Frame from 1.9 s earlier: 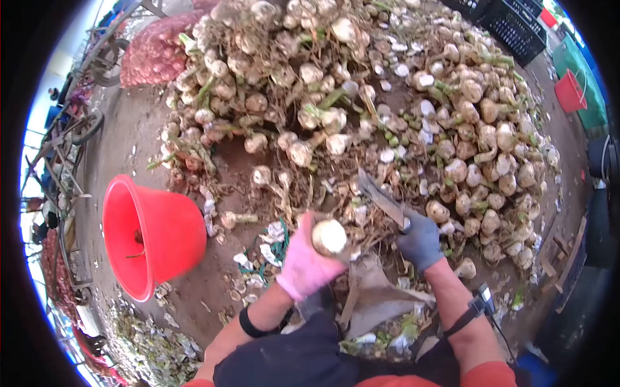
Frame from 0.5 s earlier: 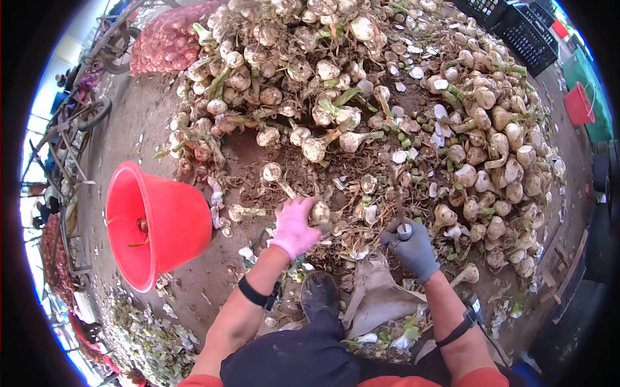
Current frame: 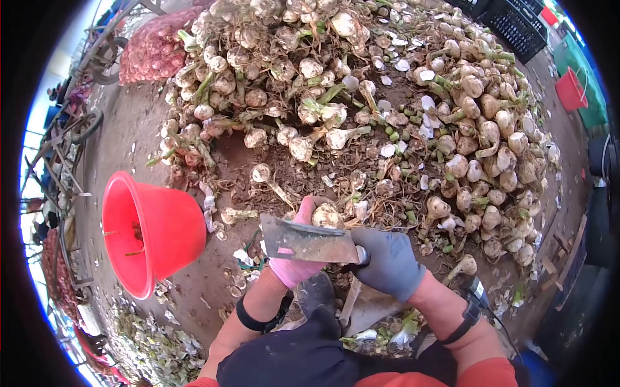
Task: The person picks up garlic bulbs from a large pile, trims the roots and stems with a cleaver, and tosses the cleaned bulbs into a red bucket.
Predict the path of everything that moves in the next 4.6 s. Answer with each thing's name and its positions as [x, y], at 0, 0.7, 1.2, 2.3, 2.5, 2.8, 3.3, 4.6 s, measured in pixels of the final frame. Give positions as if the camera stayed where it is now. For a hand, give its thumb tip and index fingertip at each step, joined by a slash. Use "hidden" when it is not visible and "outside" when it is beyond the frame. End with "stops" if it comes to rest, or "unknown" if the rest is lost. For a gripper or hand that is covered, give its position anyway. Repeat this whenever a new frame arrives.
metal cleaver: [310, 242] [374, 192] [335, 227] [390, 186] [386, 190] [363, 199] [323, 240] [400, 194]
garlic bulb: [326, 218] [332, 226] hidden [446, 100] hidden hidden hidden hidden
garlic bulb: [261, 173] [261, 173] [261, 173] [261, 173] [262, 173] [309, 191] [335, 211] [325, 230]
left hand: [347, 243]/[330, 202] [349, 239]/[334, 207] [308, 217]/[326, 208] [331, 163]/[310, 128] [278, 182]/[253, 164] [311, 209]/[303, 181] [352, 241]/[337, 202] [313, 209]/[340, 214]
right hand: [357, 257]/[352, 242] [377, 228]/[384, 222] [359, 247]/[360, 231] [375, 235]/[377, 234] [371, 234]/[375, 233] [369, 236]/[373, 230] [362, 250]/[364, 241] [389, 221]/[392, 215]

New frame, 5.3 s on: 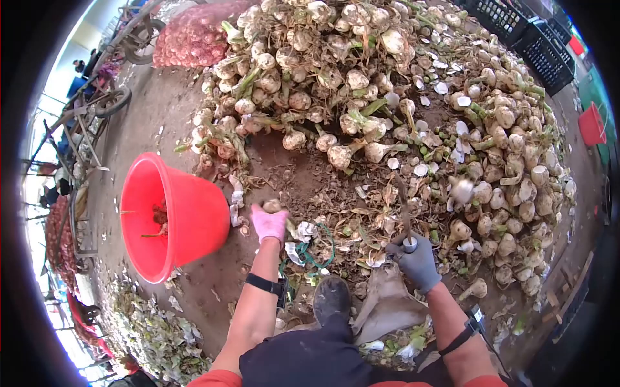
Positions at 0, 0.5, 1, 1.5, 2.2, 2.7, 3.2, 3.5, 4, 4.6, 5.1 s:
metal cleaver: [404, 208] [347, 235] [402, 203] [375, 230] [496, 203] [499, 218] [467, 205] [464, 203] [455, 197] [442, 194] [427, 194]
garlic bulb: [272, 206] [366, 219] [375, 250] [351, 218] [427, 232] [511, 164] hidden hidden hidden hidden hidden
garlic bulb: hidden hidden hidden hidden hidden hidden hidden hidden hidden [326, 188] [340, 191]
left hand: [284, 214]/[261, 204] [378, 244]/[368, 201] [387, 256]/[373, 229] [352, 215]/[359, 206] [418, 239]/[428, 216] [509, 173]/[501, 151] [396, 114]/[398, 86] [392, 109]/[396, 91] [352, 198]/[353, 186] [332, 194]/[321, 178] [350, 197]/[345, 180]
right hand: [387, 248]/[393, 247] [384, 261]/[385, 244] [407, 238]/[409, 232] [389, 260]/[392, 244] [453, 232]/[456, 235] [463, 236]/[467, 237] [436, 230]/[440, 232] [433, 227]/[439, 226] [425, 226]/[430, 225] [408, 229]/[412, 229] [405, 235]/[408, 233]

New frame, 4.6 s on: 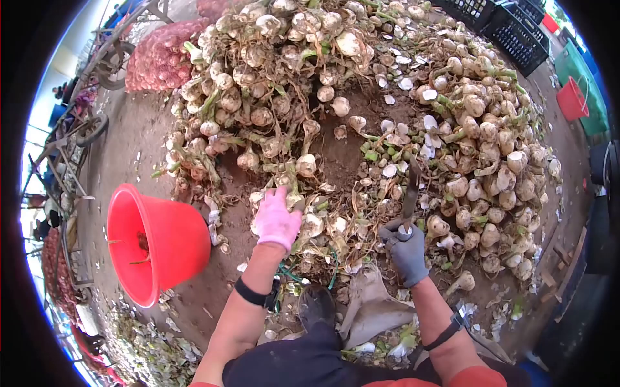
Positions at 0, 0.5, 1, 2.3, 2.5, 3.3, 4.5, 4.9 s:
metal cleaver: [411, 193] [394, 196] [332, 224] [322, 247] [320, 260] [404, 199] [381, 200] [352, 230]
garlic bulb: [294, 201] [306, 203] hidden [336, 225] [337, 230] [498, 128] hidden hidden
garlic bulb: hidden hidden hidden hidden hidden [313, 227] [346, 242] [309, 210]
left hand: [300, 206]/[288, 192] [315, 208]/[309, 191] [333, 245]/[332, 228] [356, 252]/[339, 202] [349, 252]/[337, 207] [356, 172]/[341, 127] [374, 266]/[362, 233] [321, 215]/[314, 196]
right hand: [380, 233]/[384, 232] [375, 239]/[379, 238] [359, 251]/[363, 239] [368, 269]/[367, 253] [362, 270]/[363, 257] [394, 242]/[390, 238] [391, 230]/[394, 217] [371, 254]/[372, 240]

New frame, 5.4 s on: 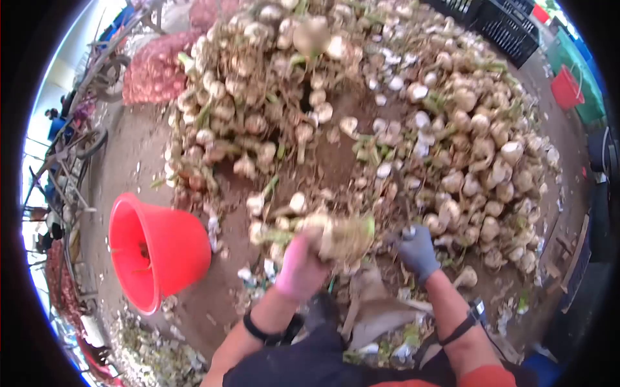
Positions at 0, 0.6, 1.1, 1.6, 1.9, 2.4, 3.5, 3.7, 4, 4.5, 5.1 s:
metal cleaver: [402, 198] [394, 197] [318, 242] [381, 192] [378, 199] [356, 220] [336, 224] [326, 235] [315, 259] [393, 202] [337, 238]
garlic bulb: [320, 235] [507, 137] hidden hidden hidden hidden hidden hidden hidden hidden hidden
garlic bulb: [297, 202] [307, 202] [337, 218] [358, 268] [324, 210] [331, 238] hidden hidden hidden hidden hidden
garlic bulb: hidden [319, 225] [319, 225] [319, 225] [319, 225] [319, 225] [321, 232] [336, 228] [338, 234] [334, 236] hidden
left hand: [317, 227]/[332, 225] [318, 210]/[302, 187] [356, 249]/[339, 203] [361, 253]/[352, 233] [350, 223]/[328, 198] [314, 217]/[338, 214] [337, 247]/[335, 220] [352, 256]/[347, 221] [352, 263]/[338, 216] [354, 251]/[334, 222] [315, 221]/[325, 224]
right hand: [388, 239]/[389, 233] [375, 239]/[380, 238] [364, 262]/[365, 244] [391, 229]/[391, 216] [381, 234]/[386, 226] [374, 240]/[378, 231] [362, 257]/[368, 241] [366, 263]/[365, 245] [364, 274]/[362, 258] [396, 226]/[401, 215] [361, 255]/[367, 242]

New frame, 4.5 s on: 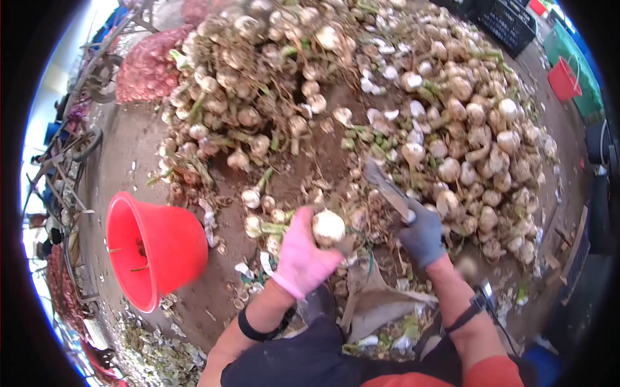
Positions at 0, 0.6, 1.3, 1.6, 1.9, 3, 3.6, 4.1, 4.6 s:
metal cleaver: [388, 192] [332, 230] [389, 186] [381, 182] [347, 203] [332, 207] [307, 253] [400, 195] [384, 192]
garlic bulb: hidden hidden hidden [290, 219] [315, 221] [306, 214] [329, 223] [360, 215] hidden
left hand: [350, 242]/[329, 213] [309, 212]/[319, 216] [289, 225]/[279, 202] [302, 232]/[290, 209] [322, 235]/[317, 213] [317, 226]/[316, 205] [350, 254]/[332, 210] [378, 244]/[362, 204] [316, 237]/[301, 211]
right hand: [392, 216]/[397, 205] [357, 246]/[363, 233] [372, 232]/[377, 231] [365, 234]/[372, 234] [354, 244]/[360, 237] [357, 240]/[359, 225] [359, 265]/[356, 247] [392, 231]/[393, 224] [373, 235]/[378, 233]

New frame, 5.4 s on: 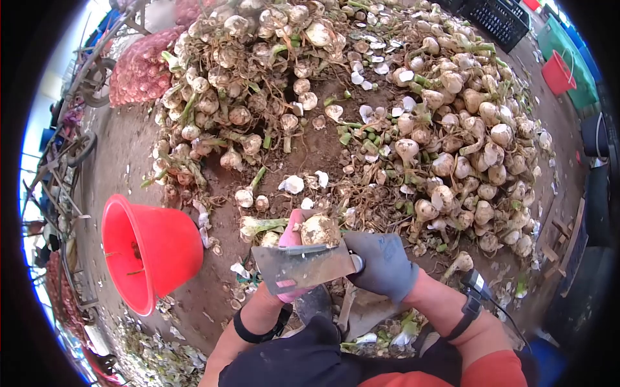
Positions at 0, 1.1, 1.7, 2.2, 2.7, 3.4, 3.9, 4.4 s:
metal cleaver: [305, 265] [313, 268] [356, 204] [379, 206] [382, 183] [337, 218] [342, 223] [304, 251]
garlic bulb: [320, 232] [327, 231] [303, 209] [289, 213] [468, 123] [422, 109] stops
garlic bulb: [244, 197] [244, 197] [244, 197] [244, 197] [240, 197] [308, 226] [301, 206] [321, 223]
left hand: [299, 221]/[324, 223] [349, 267]/[325, 215] [318, 219]/[307, 198] [296, 224]/[313, 210] [259, 193]/[238, 174] [324, 237]/[312, 206] [322, 224]/[294, 188] [349, 249]/[327, 208]
right hand: [344, 261]/[347, 252] [347, 260]/[349, 250] [366, 237]/[369, 224] [366, 231]/[371, 226] [364, 228]/[368, 230] [348, 240]/[354, 229] [353, 254]/[359, 247] [349, 260]/[347, 247]

